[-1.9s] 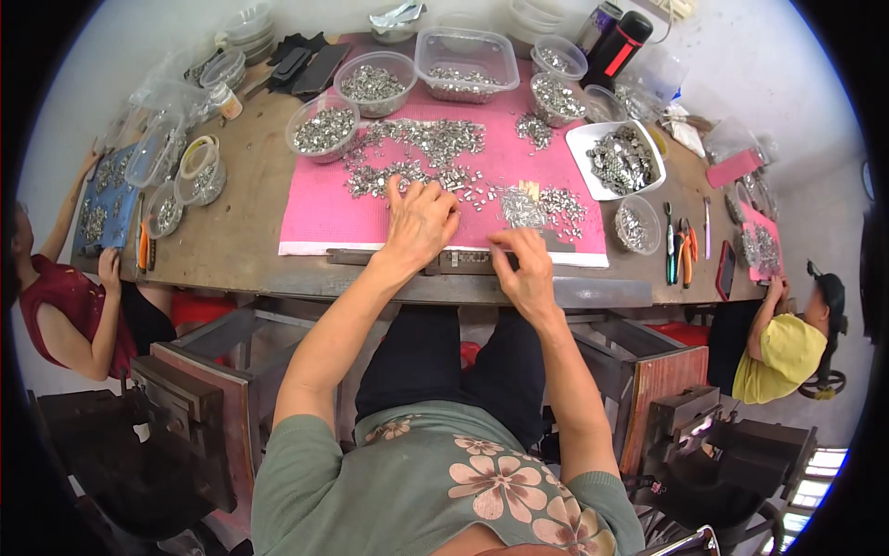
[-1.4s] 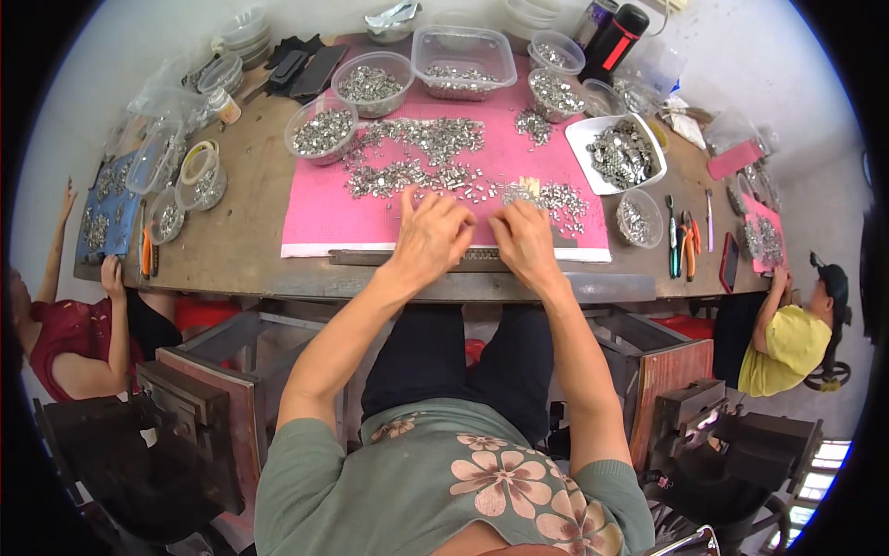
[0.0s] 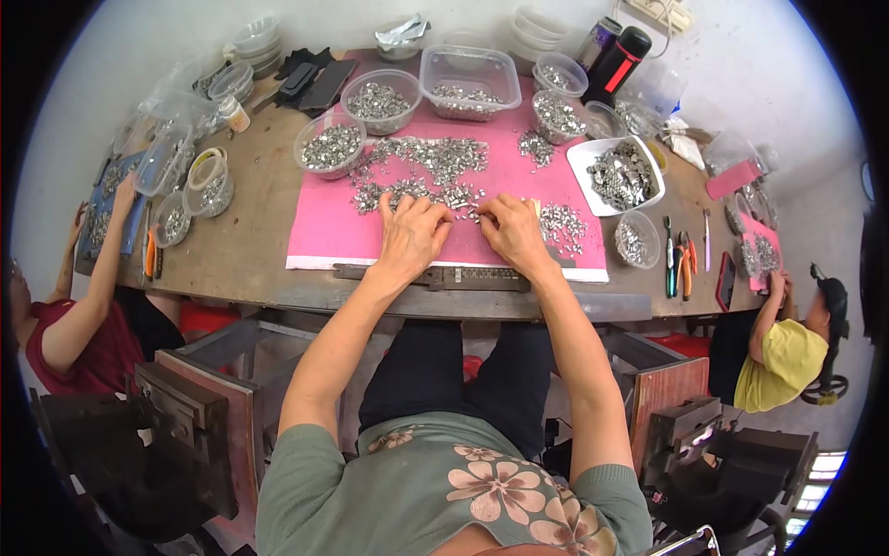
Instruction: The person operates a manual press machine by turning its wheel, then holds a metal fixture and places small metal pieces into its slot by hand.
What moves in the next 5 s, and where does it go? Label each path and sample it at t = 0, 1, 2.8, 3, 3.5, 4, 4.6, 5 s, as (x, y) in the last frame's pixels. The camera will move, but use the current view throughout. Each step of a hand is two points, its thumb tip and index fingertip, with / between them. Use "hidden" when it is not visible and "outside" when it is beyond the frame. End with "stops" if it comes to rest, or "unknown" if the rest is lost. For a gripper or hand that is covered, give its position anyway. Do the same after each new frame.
slotted metal fixture: (475, 278) (475, 278) (501, 280) (490, 278) (478, 283) (477, 287) (479, 284) (483, 282)
left hand: (448, 224)/(447, 219) (476, 254)/(475, 249) (499, 296)/(502, 272) (485, 286)/(491, 261) (481, 291)/(488, 269) stops
right hand: (483, 218)/(485, 214) (507, 253)/(511, 245) (542, 272)/(551, 258) (536, 287)/(537, 277) (537, 215)/(538, 209) (489, 242)/(494, 236) (514, 267)/(516, 264) (515, 280)/(518, 276)

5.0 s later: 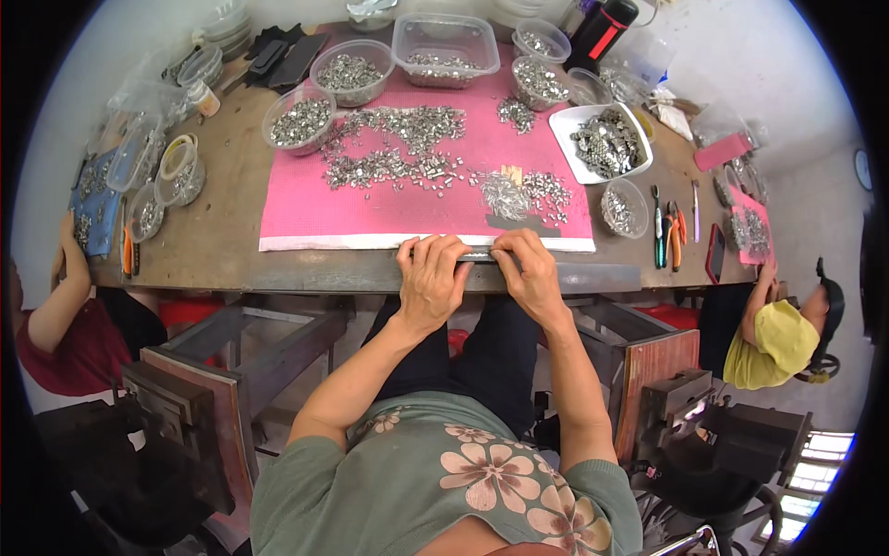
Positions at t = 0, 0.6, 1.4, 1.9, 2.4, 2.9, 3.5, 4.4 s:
slotted metal fixture: (464, 254) (460, 256) (452, 257) (452, 257) (449, 254) (445, 255) (460, 255) (456, 258)
left hand: (466, 265)/(466, 246) (462, 244)/(461, 221) (441, 133)/(438, 132) (451, 208)/(456, 199) (429, 220)/(429, 218) (432, 213)/(430, 208) (462, 244)/(461, 238) (473, 252)/(473, 246)
right hand: (497, 252)/(500, 247) (501, 255)/(501, 240) (479, 162)/(483, 160) (485, 221)/(487, 216) (492, 252)/(495, 246) (487, 252)/(489, 245) (465, 209)/(473, 207) (469, 212)/(462, 205)

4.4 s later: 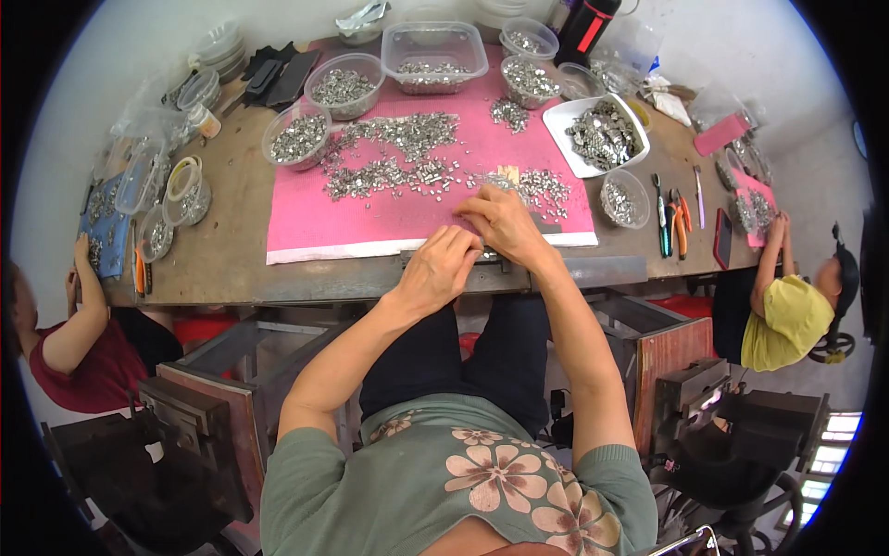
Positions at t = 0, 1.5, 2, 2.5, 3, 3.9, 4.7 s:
left hand: (475, 253)/(474, 247) (459, 267)/(456, 233) (460, 267)/(457, 235) (451, 263)/(447, 241) (442, 258)/(452, 246) (443, 258)/(443, 235) (441, 258)/(442, 237)
right hand: (469, 215)/(461, 208) (482, 256)/(484, 250) (484, 260)/(484, 252) (513, 247)/(513, 235) (517, 233)/(516, 232) stops

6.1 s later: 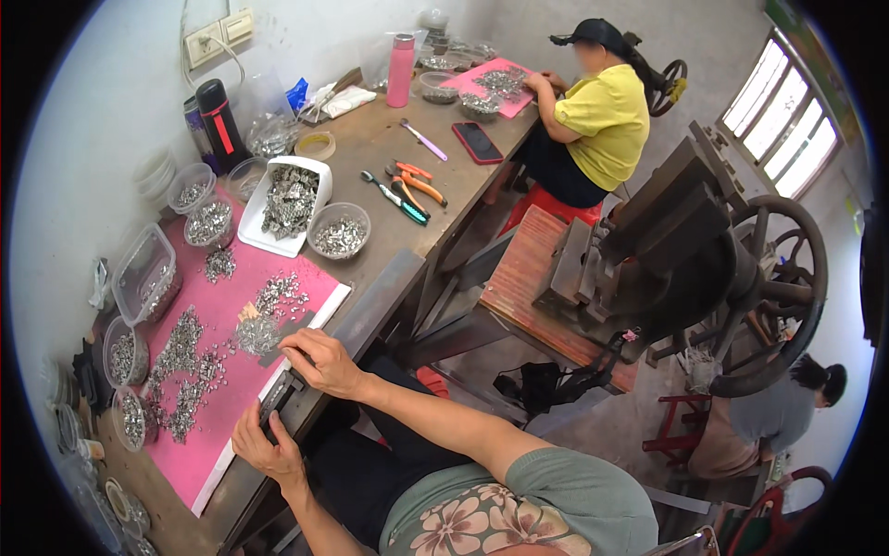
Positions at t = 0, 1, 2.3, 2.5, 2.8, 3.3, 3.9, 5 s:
right hand: (288, 351)/(287, 346) (288, 354)/(286, 349) (299, 338)/(297, 336) (301, 340)/(298, 339) (301, 346)/(299, 344) (265, 355)/(257, 349) (265, 353)/(264, 347) (295, 381)/(292, 377)

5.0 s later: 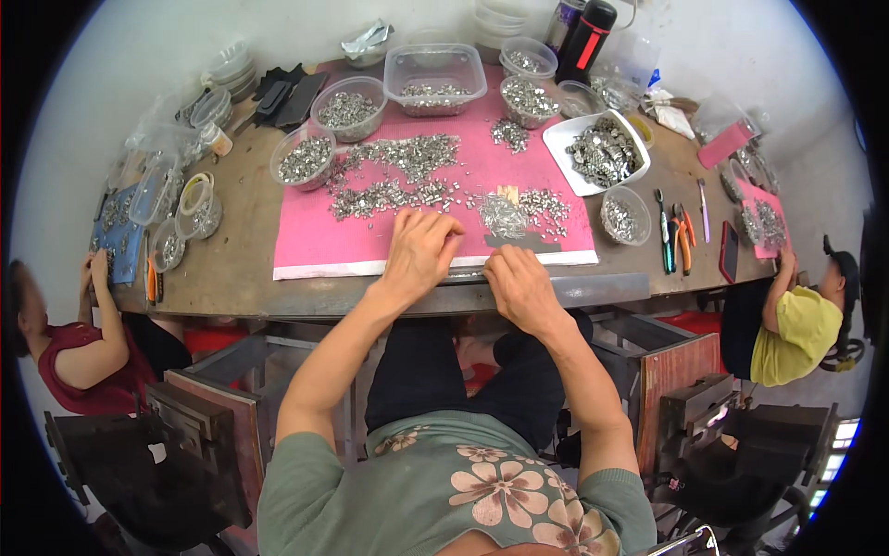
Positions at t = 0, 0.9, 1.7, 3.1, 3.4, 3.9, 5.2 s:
left hand: (457, 239)/(458, 231) (473, 224)/(469, 224) (470, 271)/(470, 264) (405, 162)/(408, 150) (396, 174)/(399, 159) (396, 177)/(398, 162) (430, 256)/(436, 249)
right hand: (491, 274)/(495, 271) (520, 262)/(516, 254) (519, 260)/(515, 253) (443, 161)/(440, 153) (411, 165)/(409, 156) (415, 169)/(415, 168) (470, 242)/(476, 238)

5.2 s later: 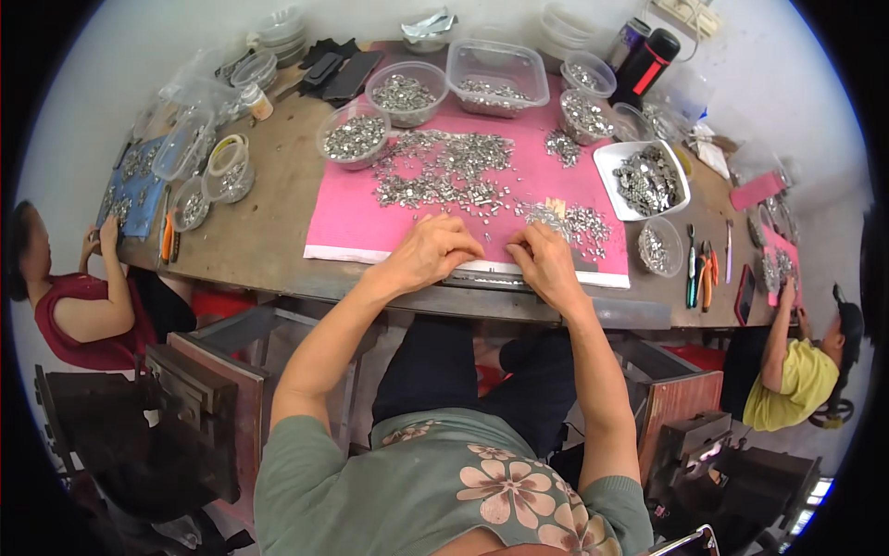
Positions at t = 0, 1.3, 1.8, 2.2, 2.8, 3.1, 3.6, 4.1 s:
left hand: (469, 257)/(476, 251) (443, 245)/(443, 240) (438, 258)/(437, 248) (437, 251)/(439, 244) (468, 195)/(468, 189) (437, 226)/(437, 223) (443, 235)/(440, 229) (439, 235)/(439, 229)
right hand: (510, 249)/(516, 246) (488, 281)/(491, 277) (484, 235)/(495, 232) (498, 258)/(503, 256) (497, 279)/(499, 275) (496, 281)/(499, 276) (476, 230)/(472, 222) (487, 238)/(492, 233)

